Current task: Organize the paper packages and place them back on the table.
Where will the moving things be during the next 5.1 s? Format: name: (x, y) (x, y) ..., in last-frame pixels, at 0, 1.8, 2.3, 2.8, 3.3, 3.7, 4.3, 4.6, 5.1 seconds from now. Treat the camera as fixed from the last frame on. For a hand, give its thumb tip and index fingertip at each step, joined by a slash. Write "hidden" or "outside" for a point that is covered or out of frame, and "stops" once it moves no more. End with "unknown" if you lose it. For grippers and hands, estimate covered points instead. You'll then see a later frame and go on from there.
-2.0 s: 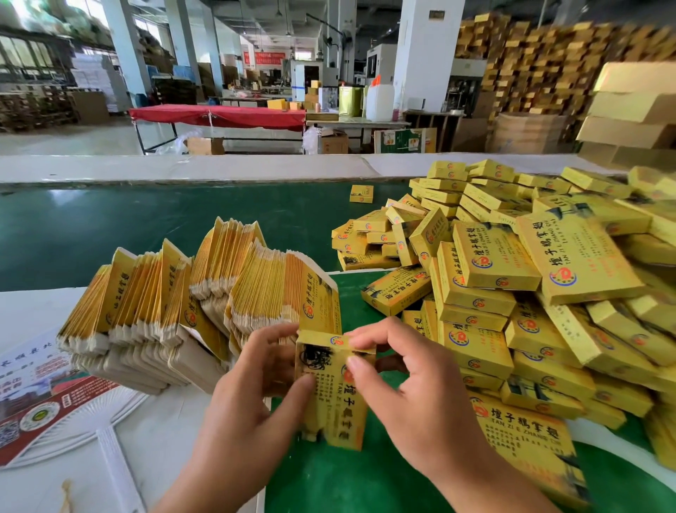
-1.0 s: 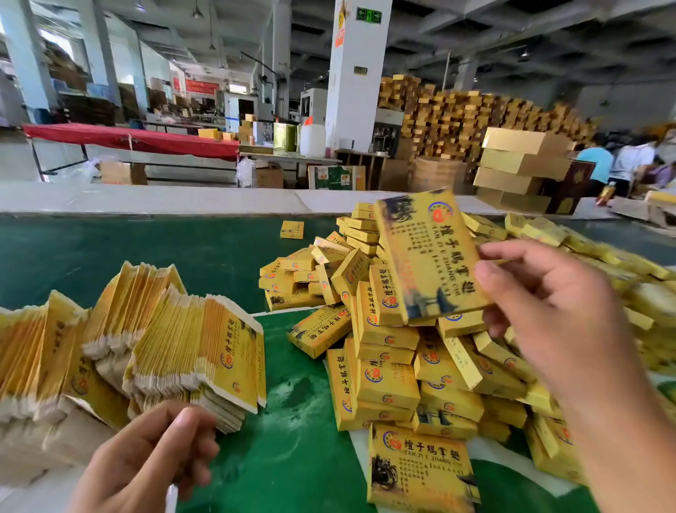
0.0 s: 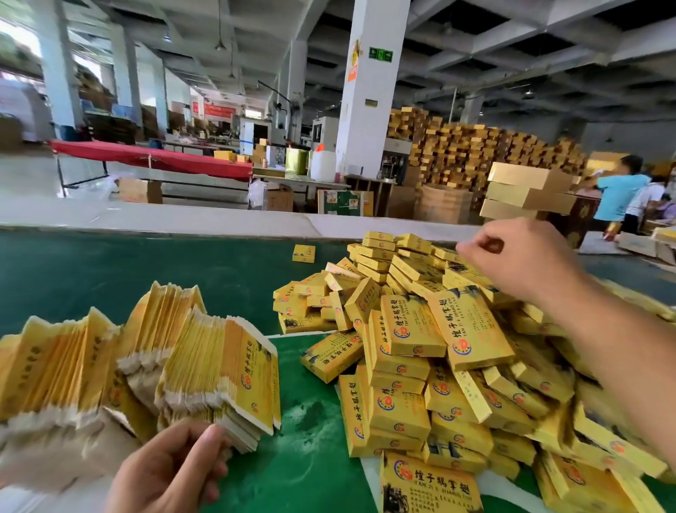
yellow printed paper box: (252, 373) outside outside outside (234, 487) (244, 484) (262, 471) (234, 481) (228, 499)
left hand: (217, 433)/(227, 451) (215, 424)/(279, 444) unknown
right hand: (445, 248)/(459, 265) (262, 412)/(254, 383) (240, 465)/(253, 459) (263, 429)/(260, 426) (241, 453)/(219, 456) (255, 458)/(286, 510) (269, 417)/(278, 468) (262, 437)/(239, 429) (275, 432)/(269, 415)

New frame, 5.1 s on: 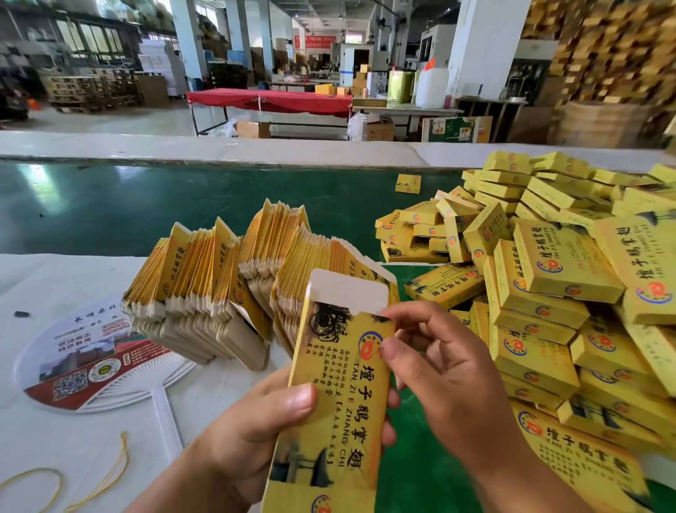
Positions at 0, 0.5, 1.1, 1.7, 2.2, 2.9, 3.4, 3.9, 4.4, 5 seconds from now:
yellow printed paper box: (336, 400) (373, 426) (389, 441) (361, 427) (364, 432) (351, 423) (354, 381) (351, 381) (385, 347) (358, 383)
left hand: (345, 371)/(388, 348) (368, 386)/(347, 322) (383, 399)/(358, 406) (344, 360)/(346, 327) (341, 340)/(342, 361) (373, 369)/(343, 318) (380, 424)/(353, 332) (375, 412)/(339, 318) (369, 404)/(387, 321) (361, 368)/(337, 324)
right hand: (385, 346)/(378, 329) (397, 334)/(412, 381) (403, 338)/(411, 381) (377, 357)/(365, 321) (371, 358)/(361, 350) (379, 337)/(375, 348) (373, 338)/(373, 352) (367, 348)/(357, 351) (431, 306)/(424, 315) (379, 348)/(372, 332)

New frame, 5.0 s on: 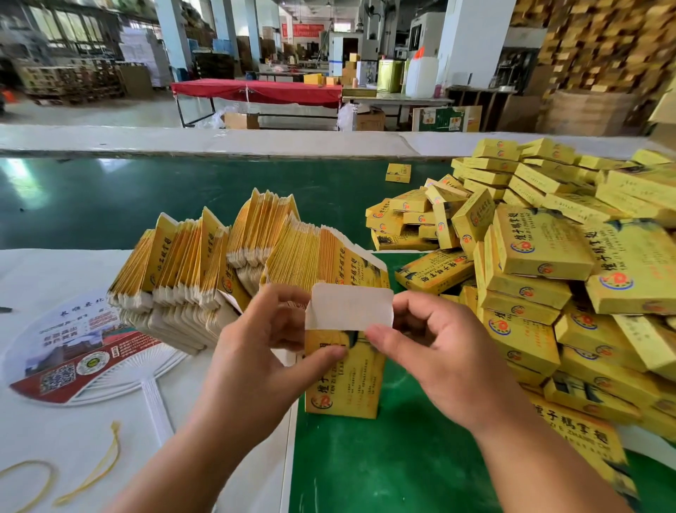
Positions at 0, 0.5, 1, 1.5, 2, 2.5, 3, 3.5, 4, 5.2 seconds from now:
yellow printed paper box: (345, 368) (344, 371) (337, 376) (339, 374) (338, 380) (339, 369) (342, 356) (347, 362) (334, 351) (330, 322)
left hand: (349, 353)/(324, 310) (339, 349)/(331, 337) (334, 344)/(324, 346) (333, 346)/(318, 284) (326, 341)/(324, 326) (352, 354)/(326, 302) (375, 399)/(341, 323) (382, 404)/(344, 319) (366, 381)/(325, 300) (307, 319)/(321, 311)
right hand: (366, 333)/(359, 317) (364, 328)/(369, 300) (361, 339)/(365, 344) (359, 339)/(372, 275) (367, 339)/(355, 326) (360, 331)/(365, 330) (358, 324)/(358, 332) (360, 331)/(365, 353) (341, 343)/(333, 320) (349, 338)/(361, 295)

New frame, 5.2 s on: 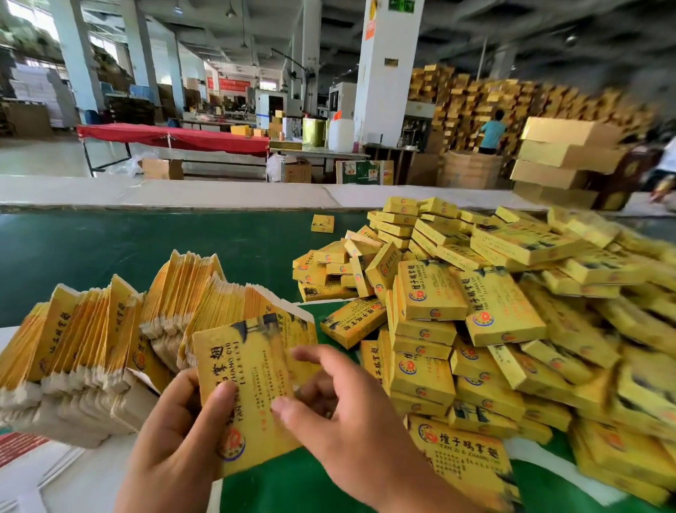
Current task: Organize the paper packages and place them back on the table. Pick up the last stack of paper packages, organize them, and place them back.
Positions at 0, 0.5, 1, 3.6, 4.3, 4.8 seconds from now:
yellow printed paper box: (249, 391) (487, 252) (482, 296) (476, 307) stops
yellow printed paper box: (292, 333) (292, 333) (292, 333) (258, 488) (253, 432) (250, 429)
right hand: (270, 404)/(280, 359) (515, 231)/(510, 228) (497, 253)/(520, 256) (268, 412)/(275, 422) (240, 441)/(238, 385) (248, 428)/(243, 419)

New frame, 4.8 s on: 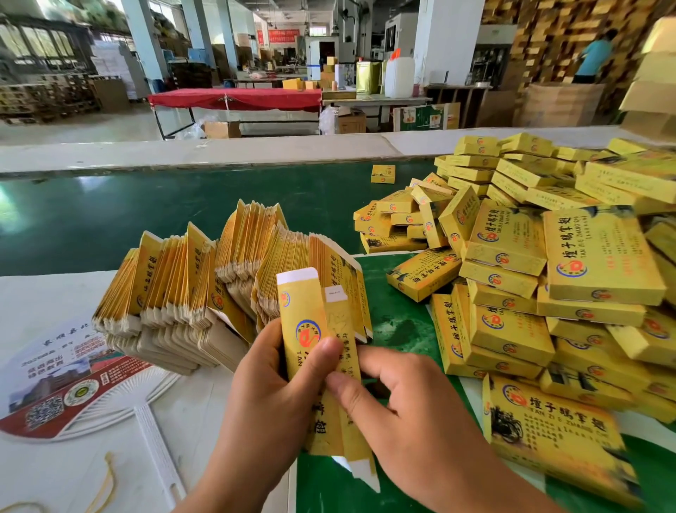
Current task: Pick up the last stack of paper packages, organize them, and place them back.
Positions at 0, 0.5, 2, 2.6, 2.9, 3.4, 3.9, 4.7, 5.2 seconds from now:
yellow printed paper box: (325, 370) (321, 373) (320, 398) (352, 409) (365, 407) (371, 418) (348, 409) (339, 421) (338, 406)
left hand: (341, 348)/(334, 333) (279, 320)/(309, 330) (299, 338)/(347, 337) (335, 365)/(316, 320) (346, 374)/(331, 334) (357, 378)/(332, 386) (324, 352)/(312, 300) (327, 346)/(324, 350) (361, 366)/(324, 320)
right hand: (324, 369)/(317, 361) (346, 344)/(334, 372) (357, 364)/(351, 325) (367, 330)/(372, 366) (370, 325)/(383, 366) (364, 331)/(376, 370) (360, 350)/(363, 302) (360, 348)/(351, 346) (363, 336)/(366, 347)

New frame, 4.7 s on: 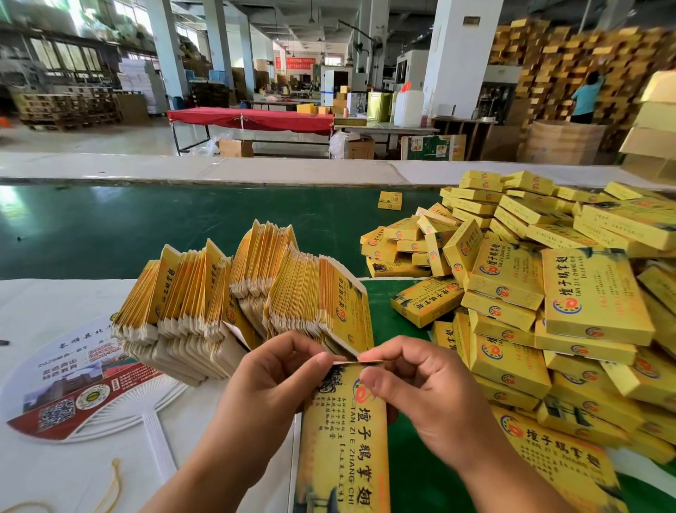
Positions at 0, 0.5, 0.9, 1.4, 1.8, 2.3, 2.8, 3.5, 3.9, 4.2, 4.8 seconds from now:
yellow printed paper box: (344, 439) (344, 425) (351, 394) (352, 397) (344, 388) (378, 404) (347, 396) (346, 390) (342, 390) (338, 387) (343, 396)
left hand: (336, 366)/(332, 370) (367, 387)/(333, 340) (380, 436)/(347, 346) (372, 437)/(338, 351) (397, 443)/(343, 319) (369, 416)/(369, 369) (344, 394)/(341, 370) (322, 372)/(321, 343) (330, 368)/(329, 368) (326, 362)/(326, 361) (337, 370)/(334, 368)
right hand: (368, 369)/(358, 367) (370, 358)/(372, 369) (367, 356)/(370, 368) (369, 358)/(369, 384) (363, 367)/(361, 360) (369, 376)/(366, 389) (363, 379)/(358, 352) (369, 374)/(354, 346) (373, 373)/(367, 336) (371, 366)/(374, 336) (372, 375)/(369, 358)

